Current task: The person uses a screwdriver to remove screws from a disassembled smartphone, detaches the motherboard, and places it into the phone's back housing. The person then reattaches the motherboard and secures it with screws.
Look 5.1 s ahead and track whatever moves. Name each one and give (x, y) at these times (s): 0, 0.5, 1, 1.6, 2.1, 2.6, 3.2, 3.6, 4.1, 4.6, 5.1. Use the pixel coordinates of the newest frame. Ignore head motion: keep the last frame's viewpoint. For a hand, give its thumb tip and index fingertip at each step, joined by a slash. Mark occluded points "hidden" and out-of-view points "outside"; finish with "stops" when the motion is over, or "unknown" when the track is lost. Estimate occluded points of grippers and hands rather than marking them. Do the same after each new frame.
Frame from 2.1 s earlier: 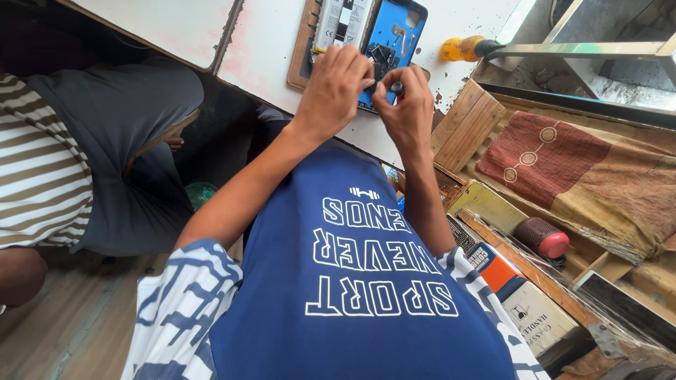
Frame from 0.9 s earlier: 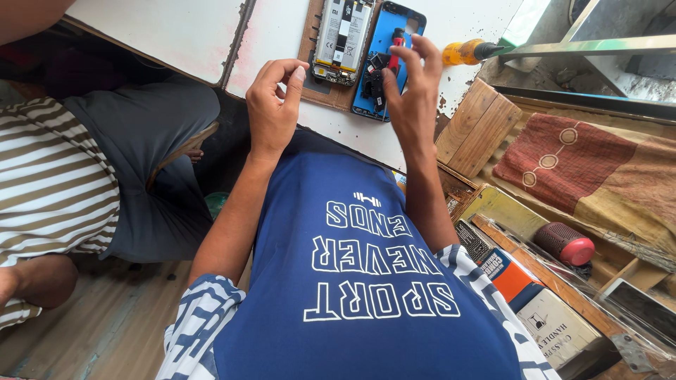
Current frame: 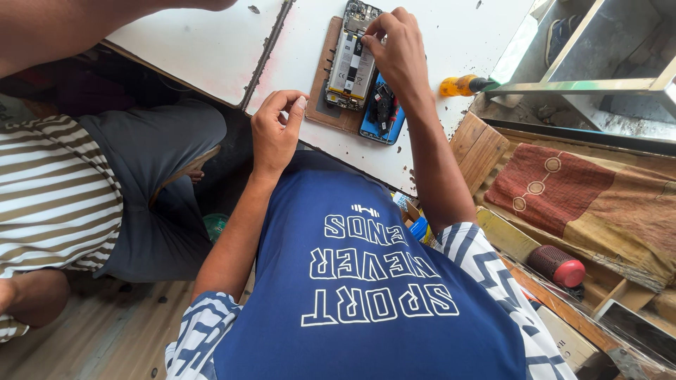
opened smartphone body: (353, 57) (353, 57) (353, 57) (353, 57) (400, 60) (407, 95) (361, 138) (356, 141) (361, 131) (391, 122) (398, 123)
small SIM tray: hidden hidden hidden hidden hidden hidden hidden hidden (403, 87) (398, 116) (378, 117)
left hand: (302, 97)/(306, 97) (300, 95)/(305, 95) (296, 95)/(300, 95) (354, 92)/(343, 64) (381, 82)/(360, 42) (380, 67)/(373, 38) (338, 109)/(328, 91) (335, 115)/(322, 95) (332, 115)/(312, 95) (343, 119)/(317, 98) (350, 121)/(324, 100)
right hand: (364, 36)/(371, 34) (370, 38)/(376, 34) (370, 68)/(374, 65) (407, 36)/(405, 15) (403, 26)/(411, 5) (400, 67)/(410, 48) (398, 96)/(396, 85) (397, 99)/(397, 80) (404, 88)/(412, 82) (404, 119)/(412, 108) (387, 123)/(396, 113)

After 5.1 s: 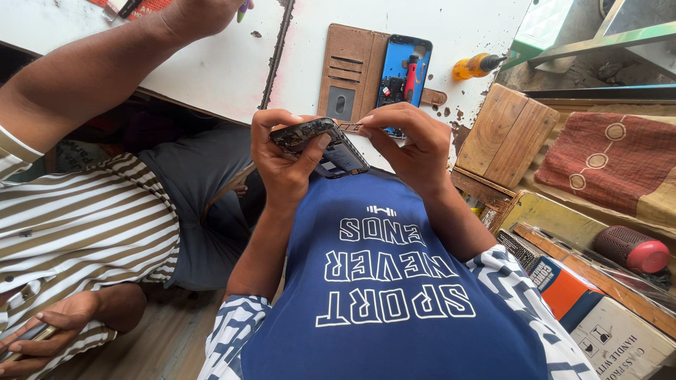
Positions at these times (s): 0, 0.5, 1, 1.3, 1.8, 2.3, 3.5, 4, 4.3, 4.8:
opened smartphone body: (321, 148) (323, 147) (333, 157) (329, 154) (304, 127) (325, 94) (348, 145) (340, 175) (320, 192) (309, 194)
left hand: (326, 134)/(295, 120) (332, 133)/(306, 115) (339, 137)/(315, 116) (334, 130)/(312, 112) (290, 94)/(270, 70) (288, 111)/(302, 82) (339, 132)/(321, 81) (265, 125)/(335, 107) (240, 139)/(332, 128) (215, 152)/(311, 135)
right hand: (364, 129)/(368, 119) (377, 121)/(366, 95) (365, 125)/(335, 88) (381, 98)/(337, 103) (347, 137)/(330, 126) (364, 111)/(345, 96) (383, 145)/(352, 105) (389, 159)/(332, 139) (369, 184)/(319, 158) (356, 178)/(328, 159)

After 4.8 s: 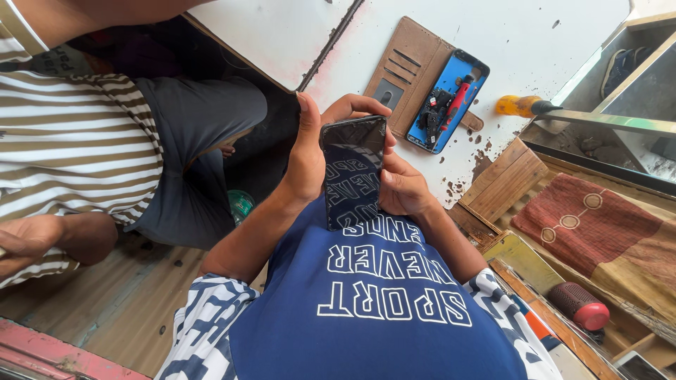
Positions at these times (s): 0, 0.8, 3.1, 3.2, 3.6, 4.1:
opened smartphone body: (352, 172) (323, 164) (226, 160) (228, 154) (227, 139) (225, 140)
flat metal pry tool: hidden hidden outside (347, 23) (319, 88) (323, 100)
left hand: (292, 96)/(382, 114) (258, 98)/(334, 101) (149, 153)/(187, 108) (149, 151)/(186, 102) (146, 152)/(189, 99) (147, 157)/(189, 101)
right hand: (387, 174)/(361, 148) (415, 124)/(406, 117) outside (329, 37)/(341, 25) (296, 115)/(296, 89) (295, 117)/(302, 97)

